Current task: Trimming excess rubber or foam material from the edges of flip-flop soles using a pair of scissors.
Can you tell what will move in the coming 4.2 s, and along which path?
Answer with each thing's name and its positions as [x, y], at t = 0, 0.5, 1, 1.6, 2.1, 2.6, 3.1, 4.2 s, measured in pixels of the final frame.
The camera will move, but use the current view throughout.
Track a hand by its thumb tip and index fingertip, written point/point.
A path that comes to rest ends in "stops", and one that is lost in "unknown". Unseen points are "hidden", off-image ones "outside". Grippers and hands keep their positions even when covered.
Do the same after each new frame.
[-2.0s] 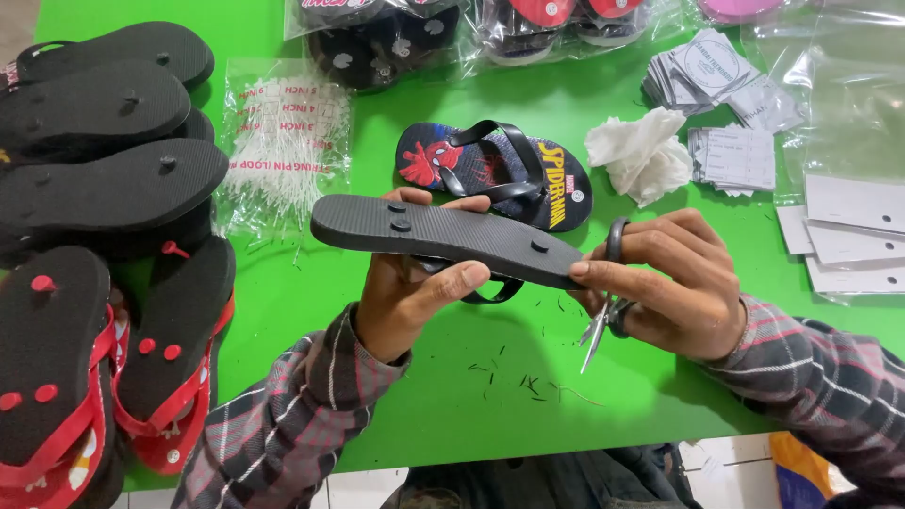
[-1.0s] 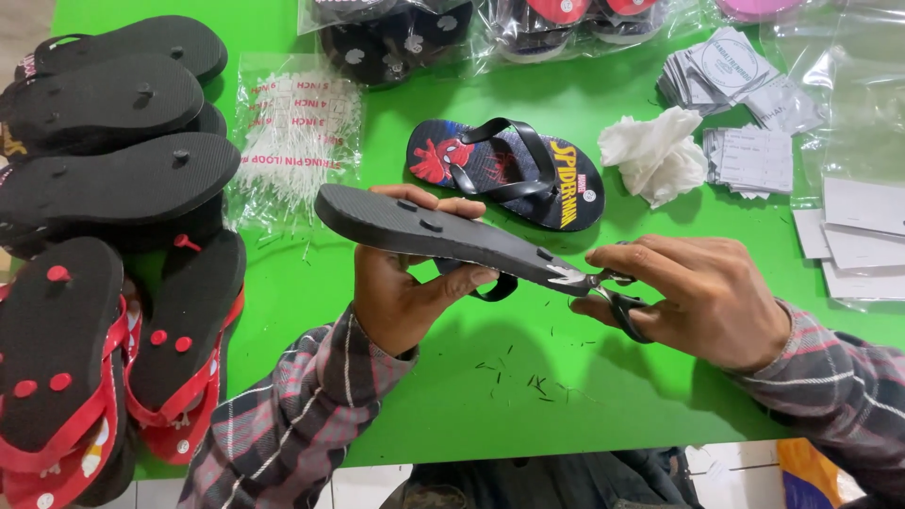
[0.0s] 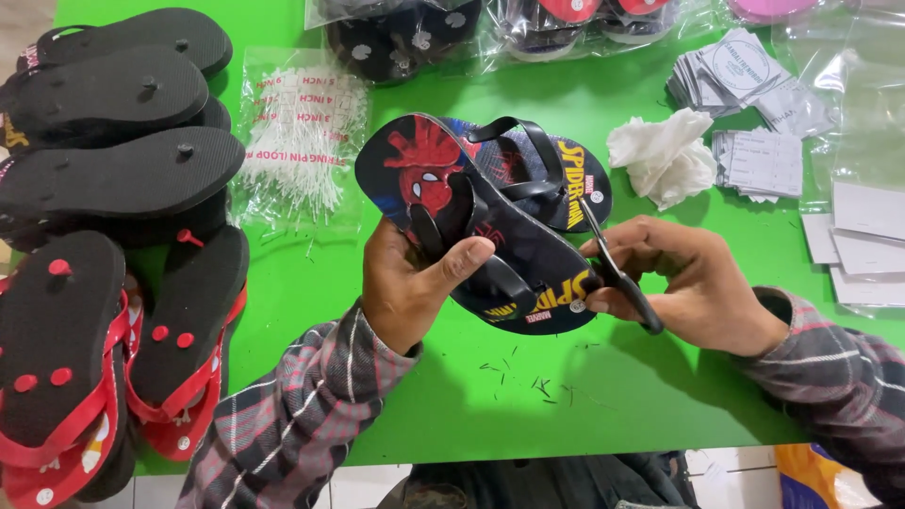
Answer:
black Spider-Man flip-flop: [481, 226] [484, 235] [466, 217] [477, 232] [477, 244] [542, 311] [559, 322] [552, 309]
black-handled scissors: [607, 260] [650, 237] [644, 255] [601, 293] [598, 289] [678, 245] [668, 266] [616, 284]
left hand: [486, 242]/[465, 195] [478, 245]/[483, 197] [446, 220]/[440, 175] [512, 296]/[530, 254] [532, 310]/[549, 245] [517, 340]/[531, 345] [555, 360]/[553, 343] [553, 305]/[524, 231]
right hand: [594, 308]/[586, 258] [621, 282]/[625, 227] [609, 283]/[638, 217] [583, 322]/[591, 262] [581, 318]/[587, 261] [628, 274]/[652, 200] [610, 272]/[653, 235] [612, 285]/[608, 257]

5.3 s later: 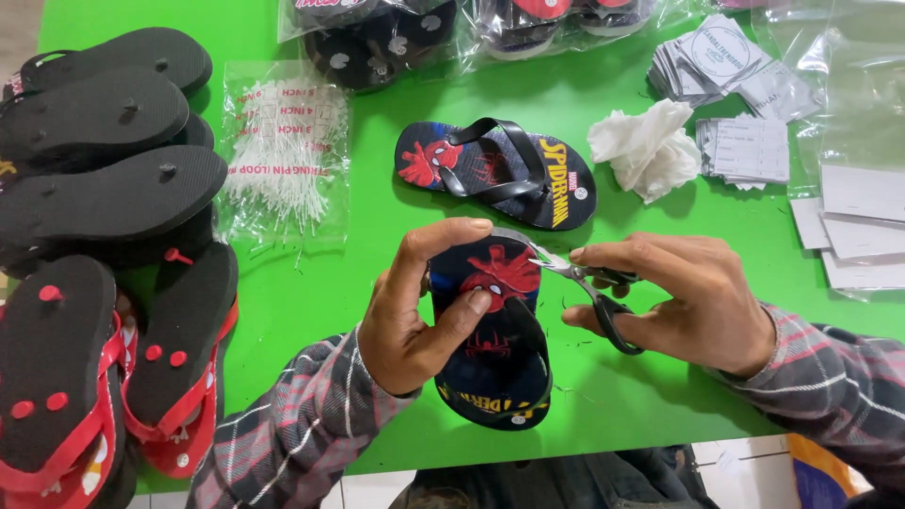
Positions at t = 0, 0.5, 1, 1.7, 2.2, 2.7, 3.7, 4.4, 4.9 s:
black Spider-Man flip-flop: [491, 328] [478, 340] [485, 350] [482, 352] [470, 353] [515, 342] [514, 211] [488, 244] [483, 252]
black-handled scissors: [585, 281] [588, 289] [597, 294] [602, 294] [585, 294] [623, 241] [697, 166] [610, 257] [594, 266]
left hand: [482, 291]/[478, 230] [492, 302]/[495, 244] [509, 311]/[518, 256] [507, 312]/[515, 259] [501, 311]/[521, 245] [505, 295]/[541, 247] [450, 240]/[442, 196] [433, 239]/[445, 206] [435, 241]/[435, 213]
right hand: [570, 321]/[578, 263] [574, 325]/[573, 268] [575, 325]/[589, 279] [583, 323]/[605, 282] [564, 330]/[578, 281] [590, 285]/[578, 246] [648, 207]/[650, 156] [595, 299]/[577, 254] [582, 304]/[566, 259]

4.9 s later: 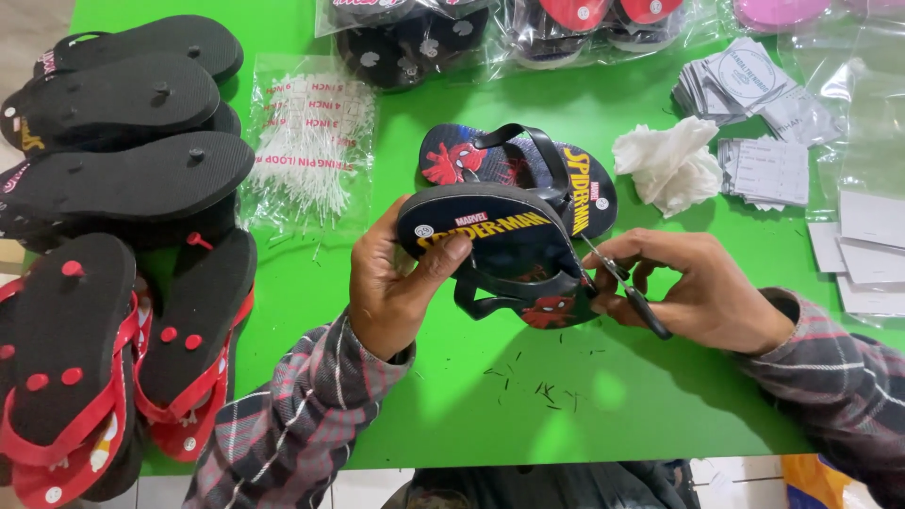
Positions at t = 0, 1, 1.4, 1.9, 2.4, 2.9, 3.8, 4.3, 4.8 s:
black Spider-Man flip-flop: [506, 254] [495, 259] [493, 317] [493, 328] [505, 338] [551, 346] [559, 310] [570, 295] [560, 221]
black-handled scissors: [614, 276] [584, 261] [594, 275] [591, 278] [591, 262] [603, 246] [638, 224] [659, 205] [686, 196]
left hand: [464, 240]/[464, 213] [454, 240]/[401, 192] [494, 264]/[473, 209] [499, 273]/[485, 222] [501, 266]/[492, 208] [512, 295]/[540, 237] [514, 288]/[542, 226] [528, 304]/[552, 256] [493, 252]/[496, 204]
right hand: [600, 312]/[586, 267] [601, 313]/[582, 246] [604, 327]/[601, 255] [611, 319]/[603, 264] [597, 301]/[585, 242] [604, 288]/[596, 233] [623, 265]/[635, 212] [646, 247]/[657, 194] [652, 246]/[684, 168]

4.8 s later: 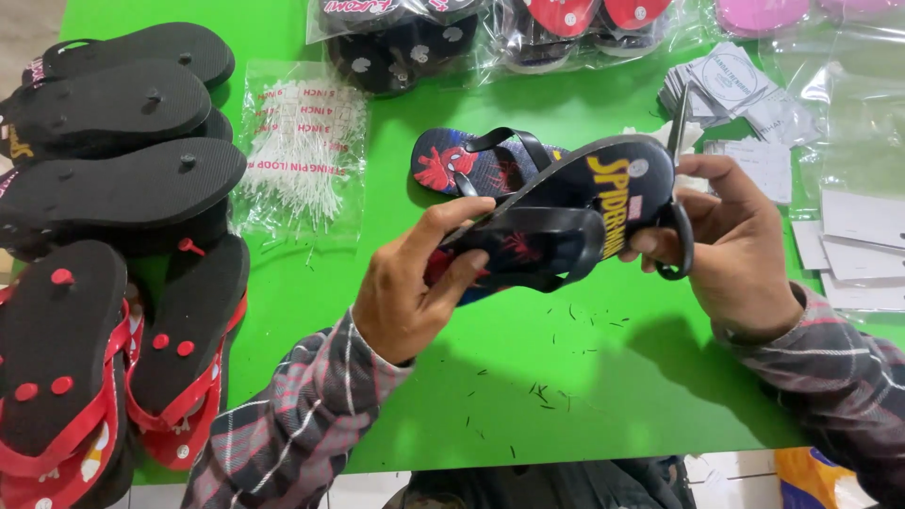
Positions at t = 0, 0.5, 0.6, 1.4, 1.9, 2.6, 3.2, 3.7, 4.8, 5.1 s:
black Spider-Man flip-flop: [549, 223] [487, 266] [483, 266] [490, 260] [471, 261] [445, 264] stops
black-handled scissors: [672, 198] [597, 249] [594, 247] [624, 239] [625, 262] [603, 275] [600, 278] [604, 282] [597, 289] [593, 288]
left hand: [483, 254]/[486, 208] [489, 318]/[479, 237] [519, 340]/[483, 238] [482, 280]/[503, 255] [470, 276]/[497, 260] [474, 282]/[486, 271] [473, 283]/[486, 273] [483, 288]/[493, 280] [490, 294]/[497, 283] [490, 292]/[494, 282]
right hand: [639, 247]/[669, 170] [599, 293]/[592, 235] [598, 294]/[590, 237] [654, 280]/[637, 223] [657, 290]/[637, 241] [632, 301]/[614, 262] [634, 305]/[612, 266] [630, 312]/[614, 272] [628, 311]/[607, 274] [621, 311]/[602, 276]

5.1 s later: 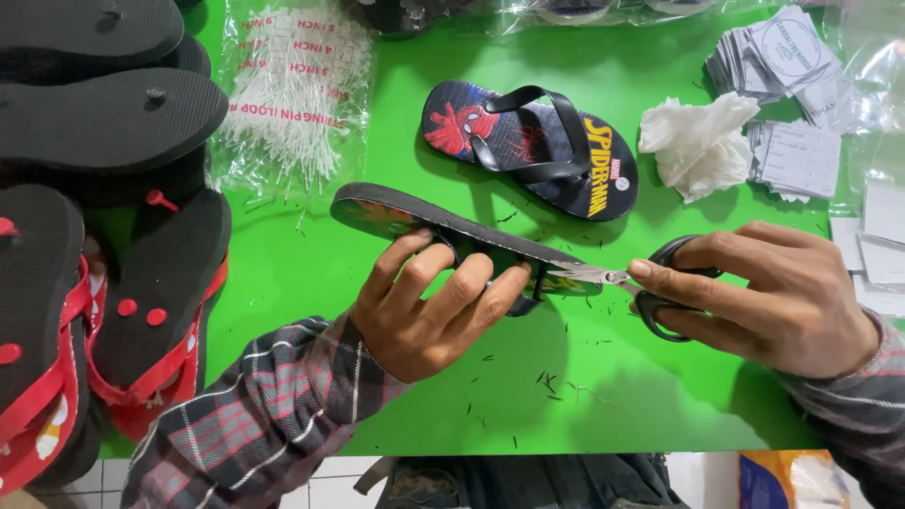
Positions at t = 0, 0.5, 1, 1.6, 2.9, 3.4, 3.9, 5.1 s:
right hand: [654, 307]/[638, 268] [650, 318]/[631, 268] [650, 315]/[629, 268] [651, 314]/[623, 268] [645, 309]/[616, 267] [652, 307]/[617, 266] [646, 309]/[618, 263] [648, 308]/[624, 264]

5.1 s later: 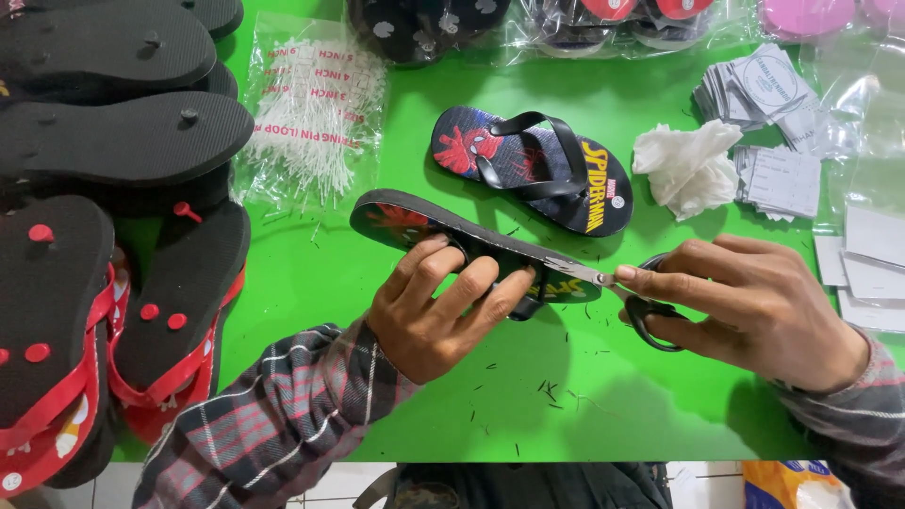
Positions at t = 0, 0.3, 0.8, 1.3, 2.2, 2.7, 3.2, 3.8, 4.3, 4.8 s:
black Spider-Man flip-flop: [475, 250] [475, 243] [502, 251] [523, 308] [526, 257] [492, 269] [476, 236] [461, 236] stops
black-handled scissors: [617, 284] [621, 276] [617, 269] [639, 256] [671, 259] [623, 286] [615, 278] [601, 284] [600, 287] [593, 290]
left hand: [521, 281]/[527, 270] [499, 268]/[520, 258] [521, 285]/[535, 276] [495, 306]/[510, 294] [383, 208]/[419, 167] [490, 277]/[473, 236] [431, 243]/[438, 230] [414, 241]/[426, 224] [436, 237]/[430, 221] [444, 238]/[435, 229]
right hand: [644, 317]/[621, 275] [647, 309]/[630, 269] [620, 317]/[610, 258] [627, 297]/[641, 237] [647, 286]/[666, 228] [624, 301]/[627, 263] [629, 312]/[626, 250] [612, 309]/[609, 266] [612, 309]/[609, 270] [614, 314]/[604, 273]

